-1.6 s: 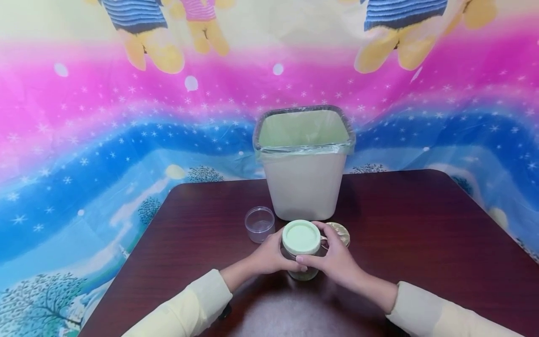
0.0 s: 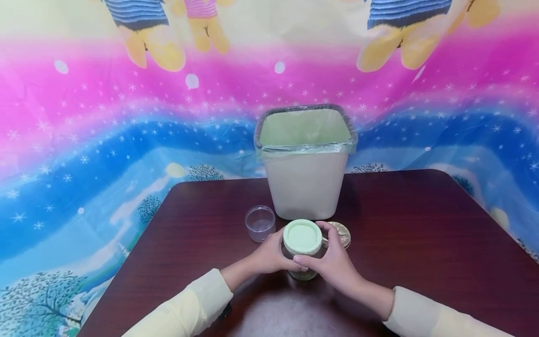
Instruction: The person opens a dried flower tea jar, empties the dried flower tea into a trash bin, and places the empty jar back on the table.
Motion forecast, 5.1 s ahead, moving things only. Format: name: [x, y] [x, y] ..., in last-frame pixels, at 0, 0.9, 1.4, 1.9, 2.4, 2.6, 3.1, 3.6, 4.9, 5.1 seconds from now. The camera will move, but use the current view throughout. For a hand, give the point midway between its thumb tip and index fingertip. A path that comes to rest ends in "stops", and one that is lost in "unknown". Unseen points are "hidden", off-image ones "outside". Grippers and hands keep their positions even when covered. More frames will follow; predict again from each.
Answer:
pale green jar lid: [302, 236] [302, 235] [303, 237] [303, 236] [302, 236] [303, 235] [306, 230] [320, 222] [342, 245] [341, 253]
right hand: [308, 240] [306, 241] [307, 238] [305, 241] [303, 239] [302, 238] [307, 233] [322, 225] [344, 248] [343, 255]

